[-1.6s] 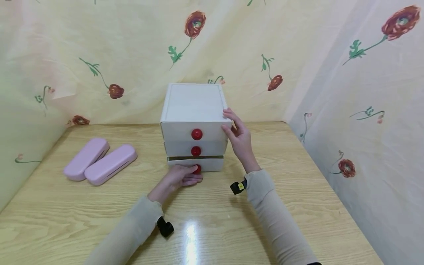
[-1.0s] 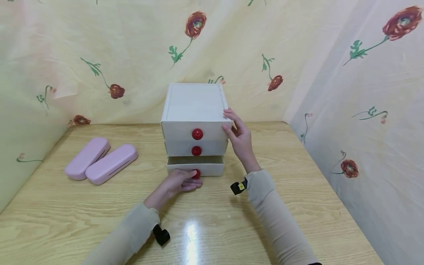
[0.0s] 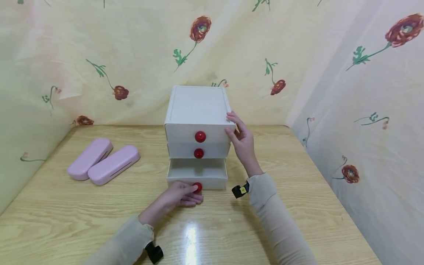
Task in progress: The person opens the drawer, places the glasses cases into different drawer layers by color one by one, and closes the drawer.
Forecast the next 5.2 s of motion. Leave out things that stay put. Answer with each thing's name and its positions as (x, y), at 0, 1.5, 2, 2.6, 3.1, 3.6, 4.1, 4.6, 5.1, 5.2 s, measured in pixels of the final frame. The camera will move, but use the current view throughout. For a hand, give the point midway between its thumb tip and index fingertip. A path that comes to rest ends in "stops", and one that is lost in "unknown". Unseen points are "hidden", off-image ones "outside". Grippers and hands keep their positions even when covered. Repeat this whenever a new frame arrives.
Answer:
white drawer with red knob: (197, 177) (197, 192) (198, 195) stops
left hand: (206, 191) (205, 211) (207, 215) (206, 217) (196, 216) (177, 209) (155, 185) (142, 168) (138, 161) (138, 158)

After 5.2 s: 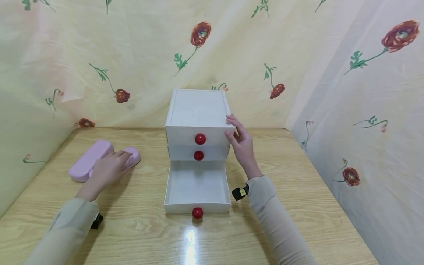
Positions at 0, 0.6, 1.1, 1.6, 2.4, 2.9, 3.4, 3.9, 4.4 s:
pink glasses case: (116, 165) (118, 166) (123, 170) (124, 173) (131, 171) (141, 171) (159, 174) (177, 176) (191, 177)
left hand: (138, 160) (131, 163) (134, 169) (134, 171) (139, 172) (147, 177) (165, 182) (183, 184) (197, 185)

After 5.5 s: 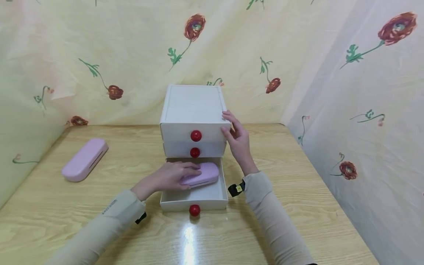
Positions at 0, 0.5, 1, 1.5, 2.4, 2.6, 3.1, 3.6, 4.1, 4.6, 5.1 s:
pink glasses case: (194, 176) (194, 175) (193, 174) (194, 172) (193, 168) stops
left hand: (202, 180) (201, 180) (197, 180) (196, 179) (195, 172) (194, 172) (192, 171) (179, 168) (147, 158) (101, 154) (97, 159)

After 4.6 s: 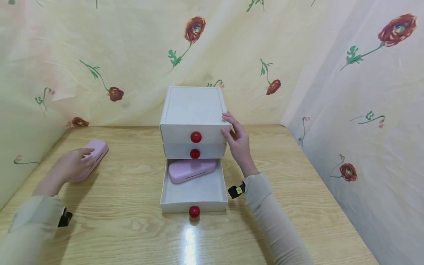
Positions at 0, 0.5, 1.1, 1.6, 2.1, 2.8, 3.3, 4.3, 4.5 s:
pink glasses case: (86, 160) (86, 160) (86, 160) (86, 160) (88, 163) (101, 168) (113, 170) (149, 182) (163, 181)
left hand: (101, 155) (97, 160) (95, 160) (95, 161) (96, 162) (105, 165) (116, 168) (149, 181) (163, 181)

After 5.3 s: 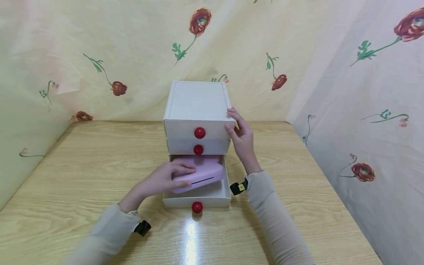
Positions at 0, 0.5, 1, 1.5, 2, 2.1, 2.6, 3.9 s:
left hand: (200, 179) (202, 183) (201, 185) (200, 187) (198, 189) (198, 189) (198, 188) (194, 191)

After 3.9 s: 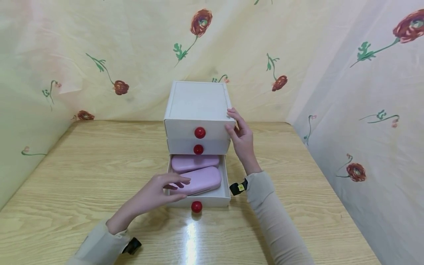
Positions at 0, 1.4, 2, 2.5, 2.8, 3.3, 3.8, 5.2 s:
white drawer with red knob: (197, 197) (197, 197) (197, 197) (196, 196) (196, 196) (195, 195) (196, 191) (196, 185)
left hand: (195, 189) (192, 221) (194, 218) (198, 216) (198, 215) (197, 213) (198, 208) (202, 197)

